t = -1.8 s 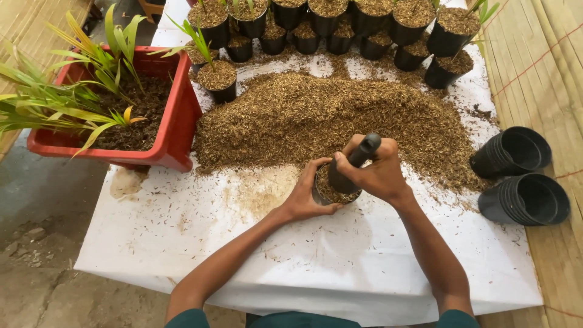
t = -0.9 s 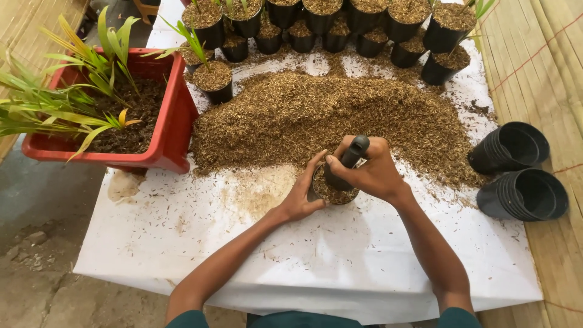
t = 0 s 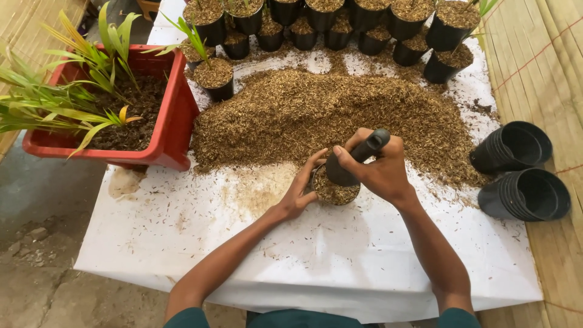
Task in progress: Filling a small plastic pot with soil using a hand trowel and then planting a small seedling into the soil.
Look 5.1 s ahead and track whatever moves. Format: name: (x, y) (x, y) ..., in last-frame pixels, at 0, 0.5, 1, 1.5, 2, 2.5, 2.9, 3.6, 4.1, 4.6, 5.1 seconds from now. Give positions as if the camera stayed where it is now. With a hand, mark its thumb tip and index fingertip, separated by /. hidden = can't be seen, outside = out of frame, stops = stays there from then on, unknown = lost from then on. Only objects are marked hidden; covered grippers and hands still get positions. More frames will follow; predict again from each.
black hand trowel: (355, 159) (375, 149) (428, 148) (421, 142) (439, 178) (437, 175) (445, 175) (436, 167) (449, 175) stops
small black plastic pot: (334, 186) (335, 186) (347, 189) stops
small seedling with green and yellow leaves: (116, 123) (116, 123) (116, 123) (116, 123) (84, 117) (80, 103) (136, 86) (335, 164) (348, 164) (365, 167) (353, 165)
left hand: (316, 199)/(324, 151) (320, 199)/(326, 155) (337, 215)/(343, 198) (281, 155)/(280, 146) (119, 128)/(120, 104) (111, 117)/(94, 96) (162, 97)/(141, 79) (327, 177)/(326, 174) (337, 176)/(337, 171) (348, 178)/(348, 173) (341, 176)/(339, 174)
right hand: (337, 150)/(343, 157) (359, 131)/(365, 142) (431, 121)/(430, 130) (412, 124)/(419, 124) (451, 164)/(452, 165) (450, 158)/(456, 162) (451, 162)/(453, 162) (437, 174)/(443, 161) (455, 178)/(457, 173) stops

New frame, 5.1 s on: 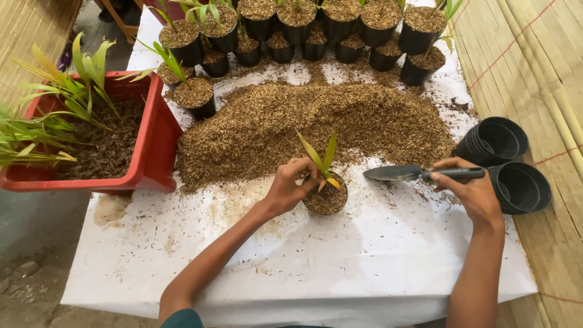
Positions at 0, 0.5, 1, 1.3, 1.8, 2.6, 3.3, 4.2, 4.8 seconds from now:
black hand trowel: (424, 173) (423, 173) (419, 167) (385, 183) (337, 158) (368, 138) (398, 161) (363, 163) (357, 166)
small seedling with green and yellow leaves: (324, 169) (322, 171) (322, 171) (324, 176) (323, 177) (313, 180) (328, 175) stops
left hand: (318, 182)/(316, 180) (319, 182)/(315, 179) (320, 184)/(323, 176) (319, 188)/(318, 179) (315, 188)/(315, 184) (316, 193)/(314, 183) (324, 190)/(327, 182) (319, 192)/(317, 185) (315, 194)/(307, 188)
right hand: (430, 176)/(431, 169) (438, 168)/(438, 167) (438, 162)/(441, 161) (406, 192)/(404, 179) (339, 167)/(338, 162) (387, 137)/(381, 131) (416, 159)/(407, 154) (368, 171)/(360, 157) (358, 173)/(354, 153)

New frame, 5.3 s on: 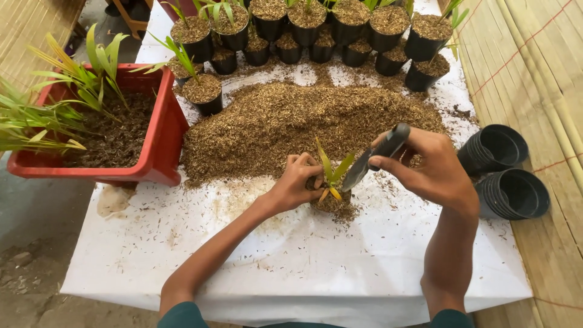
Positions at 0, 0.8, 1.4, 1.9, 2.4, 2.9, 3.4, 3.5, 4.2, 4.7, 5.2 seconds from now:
black hand trowel: (370, 159) (373, 153) (366, 151) (365, 141) (359, 147) (358, 143) (353, 152) (355, 151) (357, 158) (367, 149) (357, 161)
left hand: (319, 191)/(311, 186) (319, 191)/(311, 186) (317, 190)/(311, 187) (317, 190)/(313, 184) (317, 189)/(316, 176) (318, 191)/(318, 162) (322, 192)/(317, 162) (322, 193)/(316, 163) (324, 193)/(322, 163) (325, 191)/(324, 168) (323, 190)/(325, 169)
right hand: (373, 163)/(371, 146) (373, 151)/(378, 138) (372, 152)/(372, 136) (373, 135)/(371, 122) (369, 142)/(363, 130) (367, 139)/(363, 126) (360, 150)/(355, 139) (363, 147)/(358, 135) (362, 158)/(358, 143) (372, 145)/(371, 131) (359, 160)/(358, 146)

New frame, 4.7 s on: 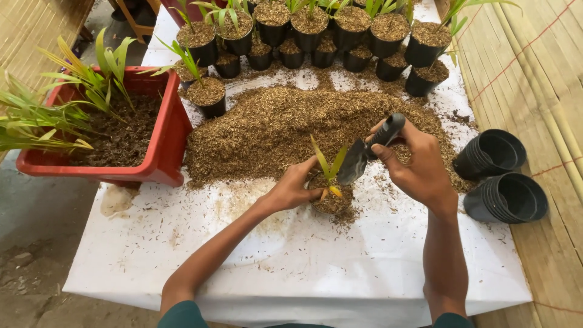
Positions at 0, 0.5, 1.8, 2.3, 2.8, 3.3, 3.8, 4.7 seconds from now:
black hand trowel: (367, 151) (357, 162) (366, 155) (364, 152) (365, 156) (369, 147) (358, 154) (367, 151)
small seedling with green and yellow leaves: (330, 176) (331, 175) (320, 183) (313, 189) (322, 197) (323, 192) (325, 193) (327, 187)
left hand: (326, 192)/(325, 170) (324, 192)/(326, 171) (312, 197)/(324, 178) (307, 188)/(312, 170) (315, 220)/(336, 172) (329, 215)/(330, 166) (323, 217)/(332, 167) (328, 194)/(326, 180)
right hand: (372, 147)/(371, 134) (360, 161)/(358, 148) (370, 150)/(372, 136) (368, 145)/(373, 133) (365, 149)/(371, 138) (370, 139)/(375, 131) (361, 149)/(364, 140) (369, 141)/(373, 137)

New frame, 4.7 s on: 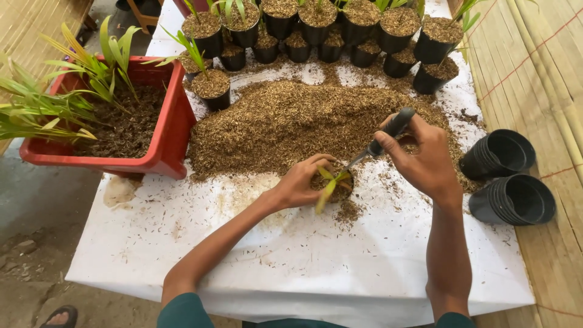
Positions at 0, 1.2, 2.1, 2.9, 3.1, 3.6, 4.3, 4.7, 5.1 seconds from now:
black hand trowel: (373, 148) (366, 162) (356, 162) (353, 165) (358, 159) (358, 163) (359, 170) (365, 159) (364, 164)
small seedling with green and yellow leaves: (331, 183) (329, 177) (328, 172) stops
right hand: (377, 137)/(380, 133) (364, 162)/(367, 148) (355, 165)/(358, 147) (351, 171)/(353, 152) (357, 159)/(361, 145) (358, 162)/(362, 149) (357, 168)/(360, 158) (362, 161)/(365, 148) (365, 158)/(367, 150)

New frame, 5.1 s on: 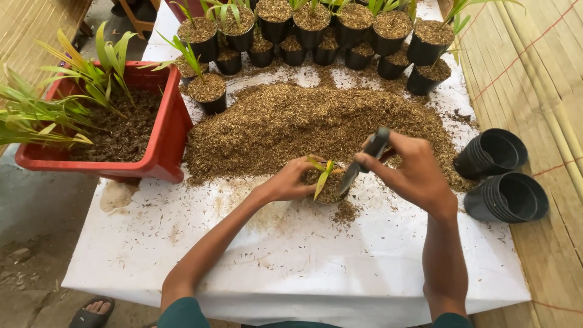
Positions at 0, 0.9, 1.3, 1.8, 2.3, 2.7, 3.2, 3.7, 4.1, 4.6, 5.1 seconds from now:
black hand trowel: (360, 165) (366, 153) (360, 157) (368, 147) (360, 152) (361, 151) (360, 151) (366, 147) (366, 145) (359, 150) (358, 148)
left hand: (323, 188)/(326, 175) (322, 179)/(324, 174) (322, 180)/(325, 161) (324, 204)/(325, 166) (318, 204)/(324, 165) (313, 200)/(331, 161) (307, 189)/(332, 148) (305, 183)/(332, 148) stops
right hand: (360, 159)/(362, 151) (364, 149)/(372, 140) (358, 156)/(363, 146) (367, 141)/(374, 135) (359, 148)/(365, 139) (357, 145)/(366, 136) (359, 146)/(365, 137) (364, 142)/(371, 130) (363, 142)/(370, 128) (357, 147)/(362, 134) (356, 144)/(361, 135)

